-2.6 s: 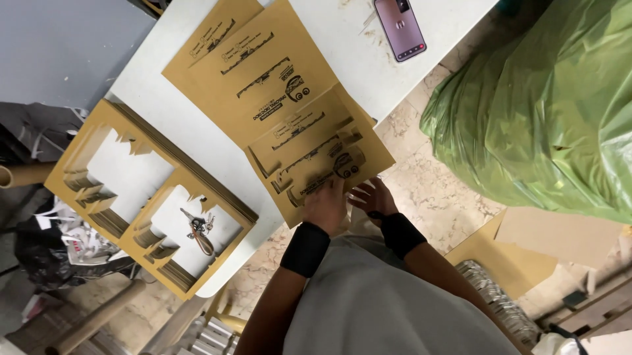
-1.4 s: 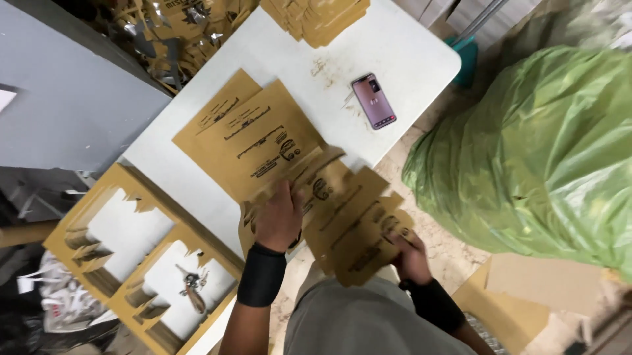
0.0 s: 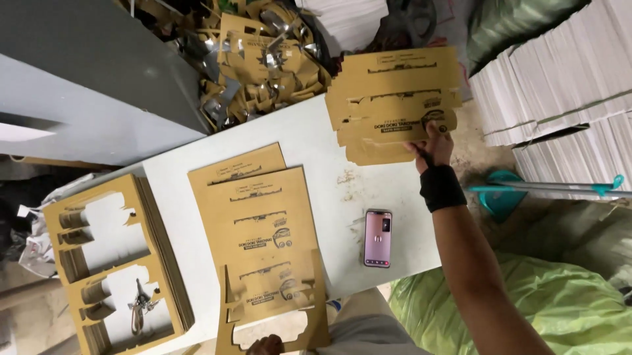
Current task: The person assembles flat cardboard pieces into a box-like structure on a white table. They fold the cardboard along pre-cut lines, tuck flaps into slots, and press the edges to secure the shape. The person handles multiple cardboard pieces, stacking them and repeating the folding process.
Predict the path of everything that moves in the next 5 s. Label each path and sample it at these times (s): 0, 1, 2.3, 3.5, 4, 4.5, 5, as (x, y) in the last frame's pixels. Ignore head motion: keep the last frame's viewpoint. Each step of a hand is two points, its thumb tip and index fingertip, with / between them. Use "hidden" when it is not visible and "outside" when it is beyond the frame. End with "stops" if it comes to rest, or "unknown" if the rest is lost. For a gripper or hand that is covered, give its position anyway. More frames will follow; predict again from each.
bunch of printed brown box blanks: (395, 104) (385, 121) stops
stack of die-cut brown cardboard sheets: (267, 258) (224, 282) (252, 247) (258, 240) (253, 245) (259, 240) (258, 240)
left hand: (271, 346)/(278, 348) (130, 324)/(146, 310) (197, 224)/(205, 204) (238, 343)/(220, 312) stops
right hand: (425, 123)/(432, 126) (334, 318)/(337, 294) (300, 279)/(316, 270) (299, 289)/(324, 278) (295, 334)/(294, 293) (311, 321)/(308, 294) (316, 321)/(311, 295)

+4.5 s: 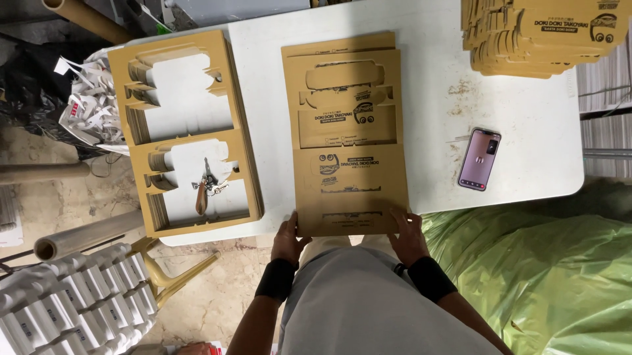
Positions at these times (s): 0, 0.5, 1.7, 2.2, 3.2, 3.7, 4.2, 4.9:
left hand: (311, 240)/(295, 212) (316, 242)/(296, 213) (306, 212)/(297, 218) (307, 215)/(296, 220) (307, 221)/(294, 223) (313, 222)/(302, 220) (312, 227)/(300, 219) (310, 233)/(299, 223)
right hand: (390, 235)/(394, 208) (393, 237)/(394, 210) (316, 220)/(328, 224) (309, 219)/(321, 229) (309, 214)/(322, 225) (306, 212)/(324, 217) (318, 225)/(324, 222) (318, 220)/(324, 223)

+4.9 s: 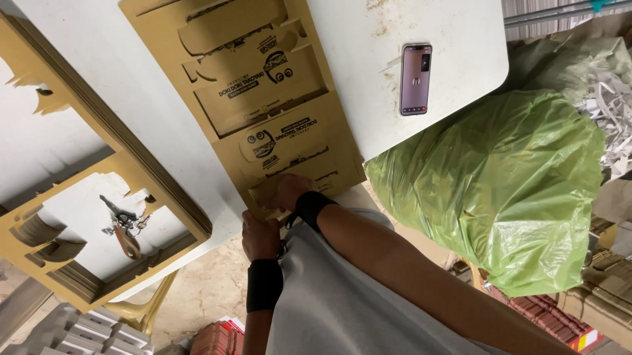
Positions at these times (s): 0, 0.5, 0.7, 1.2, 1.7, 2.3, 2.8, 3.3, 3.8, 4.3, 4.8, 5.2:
left hand: (274, 224)/(257, 217) (272, 224)/(257, 216) (273, 223)/(258, 215) (272, 224)/(257, 217) (270, 220)/(254, 217) (282, 219)/(264, 234) (306, 188)/(303, 190) (310, 185)/(311, 189) (311, 184)/(312, 191) (324, 178)/(326, 181) (326, 178)/(329, 187) (328, 180)/(334, 190)
right hand: (277, 208)/(284, 209) (274, 206)/(283, 211) (272, 205)/(281, 211) (274, 203)/(284, 212) (277, 211)/(285, 210) (267, 202)/(284, 207) (304, 156)/(319, 162) (314, 153)/(330, 161) (316, 183)/(334, 183) (323, 182)/(340, 179) (326, 178)/(336, 175) (322, 181)/(334, 175)

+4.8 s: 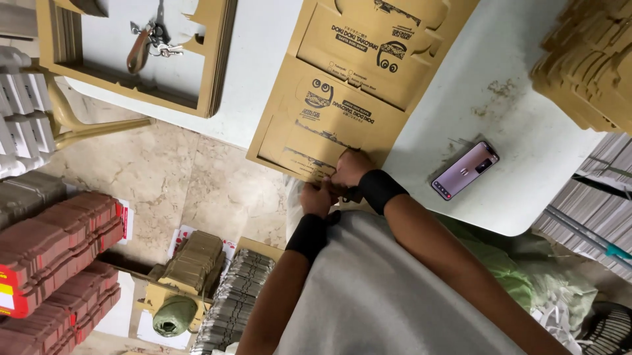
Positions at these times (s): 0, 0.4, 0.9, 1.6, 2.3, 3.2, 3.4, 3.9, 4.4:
left hand: (332, 178)/(325, 187) (334, 180)/(327, 192) (332, 188)/(332, 197) (329, 187)/(333, 193) (328, 175)/(324, 180) (301, 169)/(301, 173) (300, 170)/(300, 174) (300, 170)/(303, 172) (324, 171)/(314, 182)
right hand: (333, 177)/(342, 183) (327, 177)/(340, 181) (330, 175)/(340, 180) (329, 179)/(339, 182) (331, 177)/(338, 182) (336, 181)/(343, 180) (333, 181)/(341, 179) (334, 178)/(343, 180) (374, 190)/(368, 211)

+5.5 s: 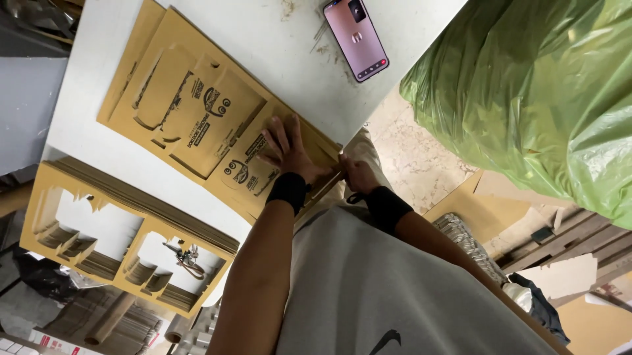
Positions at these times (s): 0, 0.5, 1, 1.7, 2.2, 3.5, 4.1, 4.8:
left hand: (332, 171)/(294, 113) (327, 166)/(293, 114) (330, 168)/(294, 115) (328, 166)/(292, 111) (309, 163)/(305, 120) (319, 170)/(276, 120) (239, 190)/(222, 194) (226, 189)/(223, 191)
right hand: (342, 153)/(340, 177) (342, 153)/(338, 180) (346, 149)/(345, 178) (338, 153)/(336, 178) (339, 153)/(338, 176) (342, 177)/(340, 172) (344, 163)/(353, 163) (322, 159)/(347, 164)

